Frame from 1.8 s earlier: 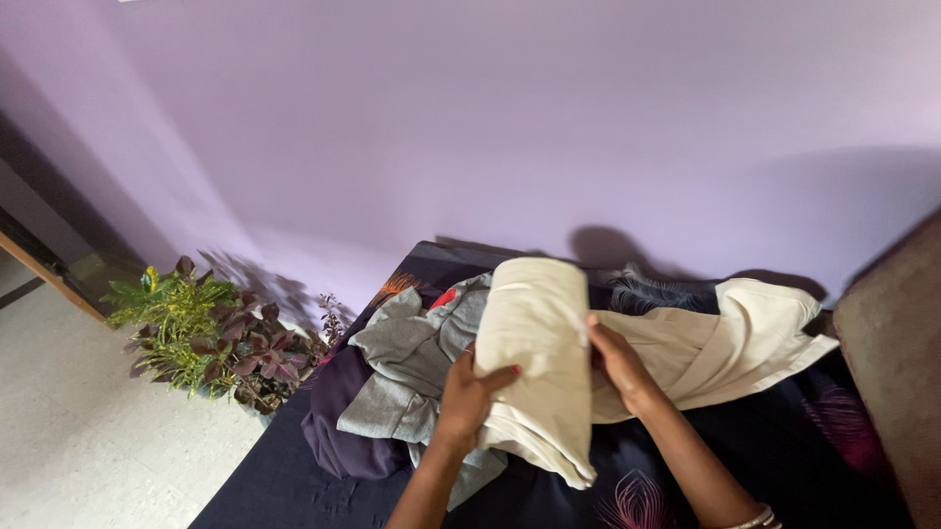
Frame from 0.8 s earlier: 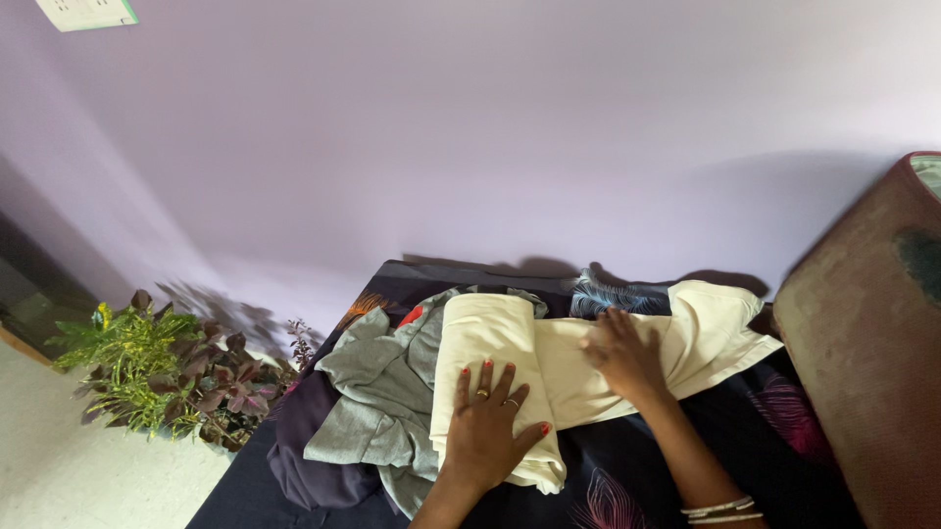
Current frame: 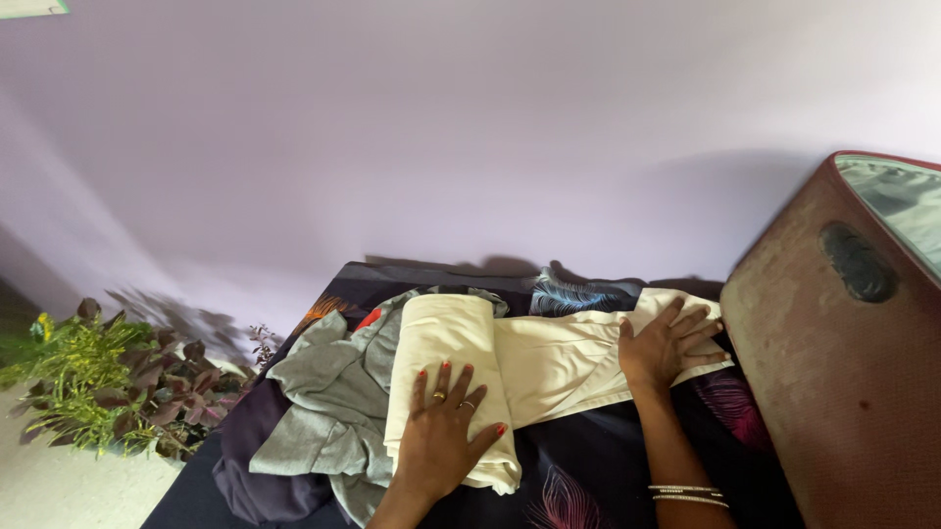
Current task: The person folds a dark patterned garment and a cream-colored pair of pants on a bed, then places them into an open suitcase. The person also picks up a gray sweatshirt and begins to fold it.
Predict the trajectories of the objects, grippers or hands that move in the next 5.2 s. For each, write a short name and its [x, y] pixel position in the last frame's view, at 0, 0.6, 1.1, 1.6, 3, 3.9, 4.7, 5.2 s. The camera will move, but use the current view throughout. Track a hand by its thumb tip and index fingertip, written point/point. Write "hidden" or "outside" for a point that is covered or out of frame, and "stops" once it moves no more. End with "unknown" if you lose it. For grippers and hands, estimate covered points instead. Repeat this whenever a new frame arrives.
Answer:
cream-colored pants: [518, 375] [503, 376] [494, 377] [485, 374] [492, 380] [496, 375] [473, 373] [469, 379]
left hand: [501, 428]/[481, 387] [536, 443]/[519, 417] [534, 443]/[518, 418] [536, 442]/[520, 418] [533, 442]/[518, 421] [533, 441]/[519, 419] [534, 445]/[518, 423] [525, 427]/[523, 411]
right hand: [622, 321]/[689, 297] [617, 326]/[632, 274] [572, 328]/[560, 301] [521, 355]/[495, 328] [600, 347]/[628, 328] [596, 338]/[627, 313] [523, 363]/[524, 325] [503, 361]/[527, 326]

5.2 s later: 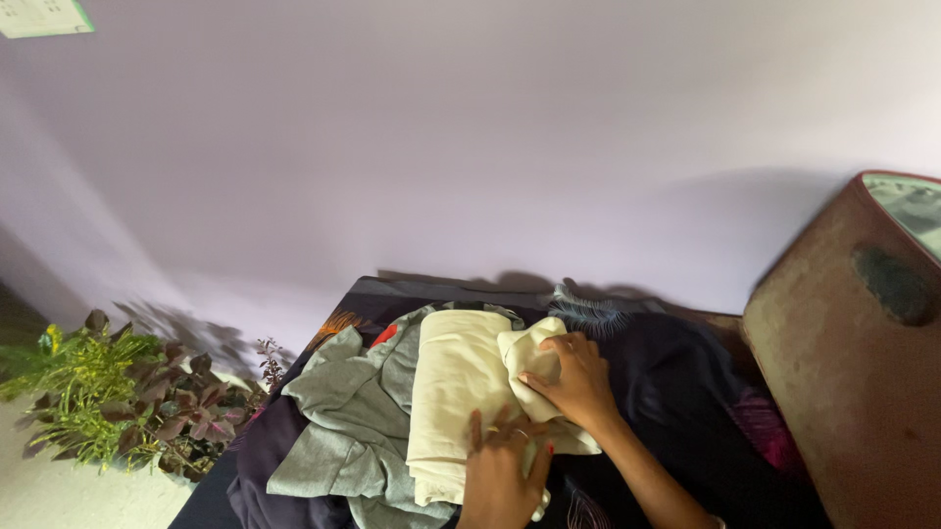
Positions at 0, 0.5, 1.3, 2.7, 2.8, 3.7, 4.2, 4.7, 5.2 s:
cream-colored pants: [488, 397] [492, 403] [494, 412] [501, 402] [504, 406] [486, 412] [481, 451] [492, 438] [505, 438]
left hand: [548, 447]/[544, 430] [454, 394]/[414, 380] [467, 393]/[435, 395] [462, 392]/[441, 383] [464, 392]/[442, 381] [395, 402]/[397, 392] [484, 454]/[446, 401] [497, 491]/[470, 428] [493, 493]/[471, 432]
right hand: [522, 379]/[545, 342] [528, 380]/[573, 337] [504, 383]/[521, 335] [632, 327]/[648, 309] [600, 324]/[614, 325] [643, 353]/[627, 348] [525, 425]/[535, 386] [645, 357]/[653, 342] [665, 370]/[651, 339]

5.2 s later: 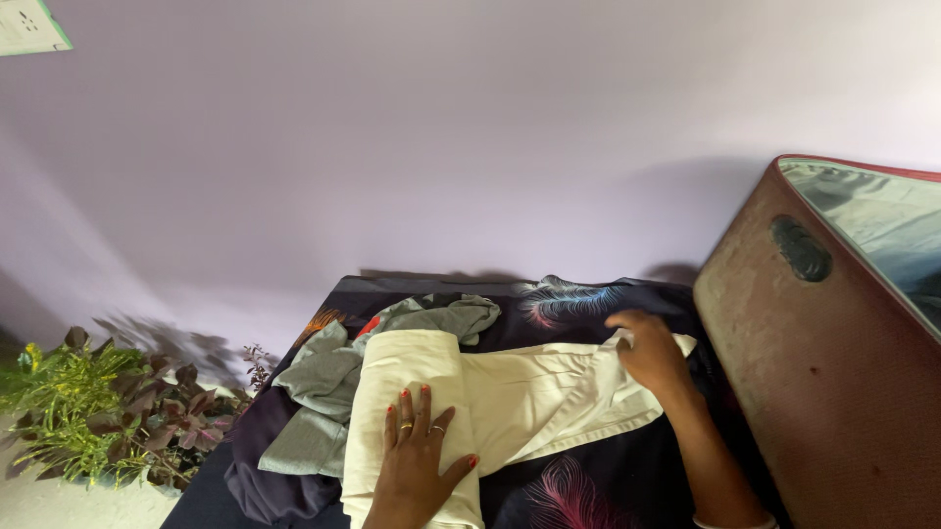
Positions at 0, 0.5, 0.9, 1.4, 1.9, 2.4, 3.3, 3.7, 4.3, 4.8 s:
cream-colored pants: [482, 411] [479, 406] [484, 406] [486, 402] [489, 400] [496, 402] [496, 397] [498, 396] [494, 398] [491, 394]
left hand: [472, 459]/[450, 406] [555, 454]/[542, 401] [527, 398]/[536, 379] [564, 455]/[576, 433] [561, 426]/[546, 377] [547, 421]/[537, 375] [549, 419]/[526, 371] [547, 418]/[524, 371] unknown
right hand: [625, 343]/[612, 316] [638, 356]/[633, 354] [645, 352]/[634, 335] [688, 350]/[684, 346] [634, 358]/[650, 368] [577, 378]/[606, 338] [555, 388]/[567, 344] [574, 378]/[587, 340] [654, 354]/[692, 350] [649, 359]/[684, 350]

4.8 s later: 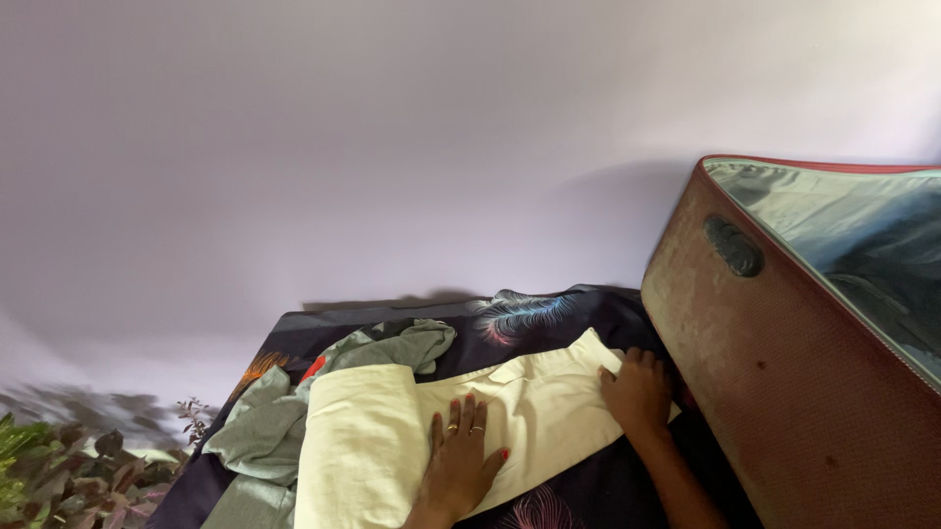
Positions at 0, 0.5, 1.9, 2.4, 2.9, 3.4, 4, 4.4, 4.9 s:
cream-colored pants: [448, 432] [440, 439] [419, 451] [423, 449] [425, 454] [427, 468] [432, 459] [391, 468] [380, 478]
left hand: [506, 452]/[478, 405] [510, 451]/[485, 400] [491, 412]/[492, 382] [528, 469]/[504, 421] [526, 452]/[497, 406] [418, 416]/[398, 391] [348, 445]/[319, 422] [353, 437]/[331, 419] [314, 420]/[344, 426]
right hand: [602, 372]/[633, 359] [618, 374]/[627, 351] [488, 457]/[475, 418] [499, 407]/[501, 363] [532, 371]/[560, 381] [524, 403]/[551, 401] [521, 391]/[546, 368] [396, 396]/[404, 350] [313, 494]/[313, 467]

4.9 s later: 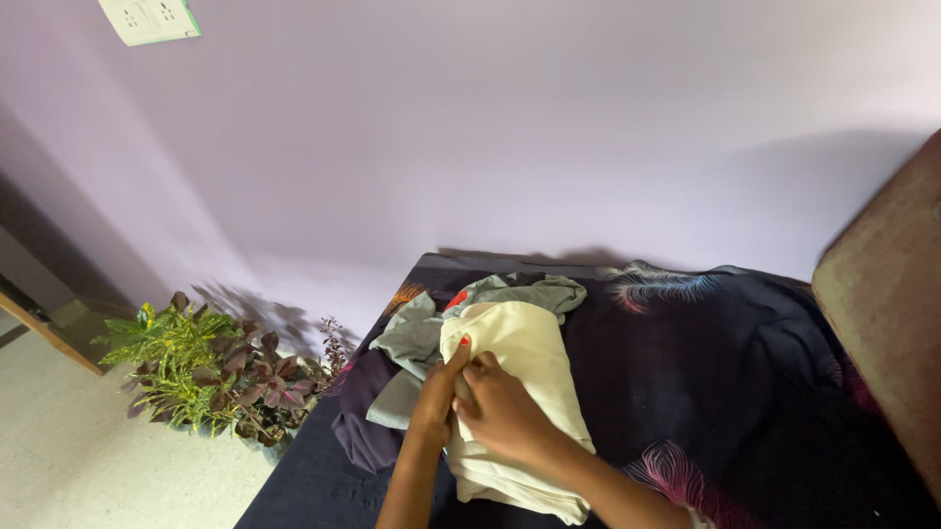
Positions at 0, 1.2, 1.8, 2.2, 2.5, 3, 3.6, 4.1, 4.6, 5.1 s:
cream-colored pants: [518, 404] [646, 419] [652, 418] [653, 409] [650, 417] [645, 415] [640, 410] stops
left hand: [466, 341]/[484, 354] [594, 370]/[543, 365] [599, 393]/[561, 348] [663, 425]/[618, 345] [660, 441]/[617, 353] [602, 370]/[596, 338] [561, 340]/[560, 344] [559, 343]/[561, 347] [555, 331]/[555, 325] [660, 414]/[632, 346]
right hand: [462, 402]/[462, 380] [656, 356]/[671, 344] [647, 363]/[650, 329] [665, 345]/[664, 336] [623, 373]/[617, 339] [629, 365]/[635, 330] [630, 365]/[635, 332] [631, 362]/[635, 330] [629, 365]/[635, 331] [640, 367]/[634, 334]

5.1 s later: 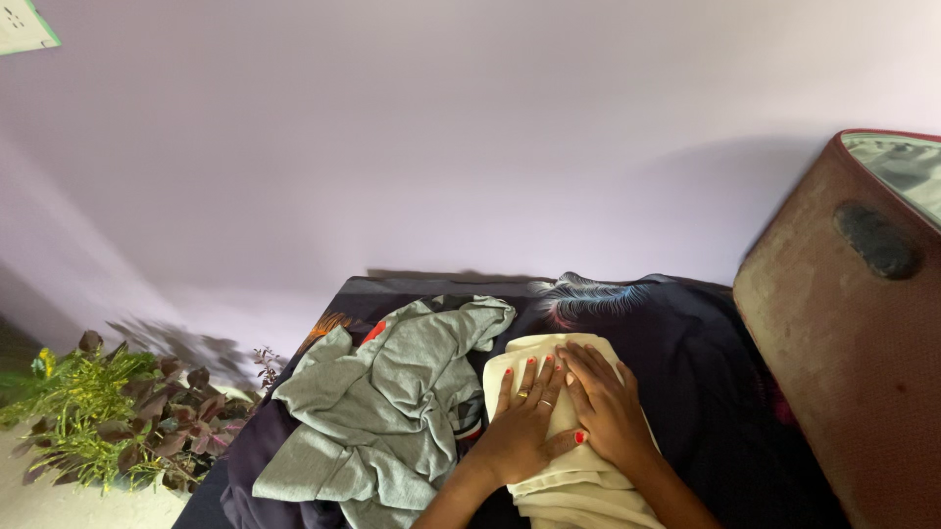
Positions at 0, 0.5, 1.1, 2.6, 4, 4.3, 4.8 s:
cream-colored pants: [568, 432] [568, 438] [581, 435] [584, 427] [590, 402] stops
left hand: [586, 438]/[559, 364] [573, 436]/[544, 370] [509, 377]/[497, 345] [558, 408]/[530, 357] [570, 434]/[550, 374] [582, 410]/[559, 364] [573, 365]/[557, 327]
right hand: [569, 384]/[564, 349] [569, 376]/[587, 339] [527, 426]/[529, 373] [595, 395]/[590, 387] [586, 375]/[619, 332] stops

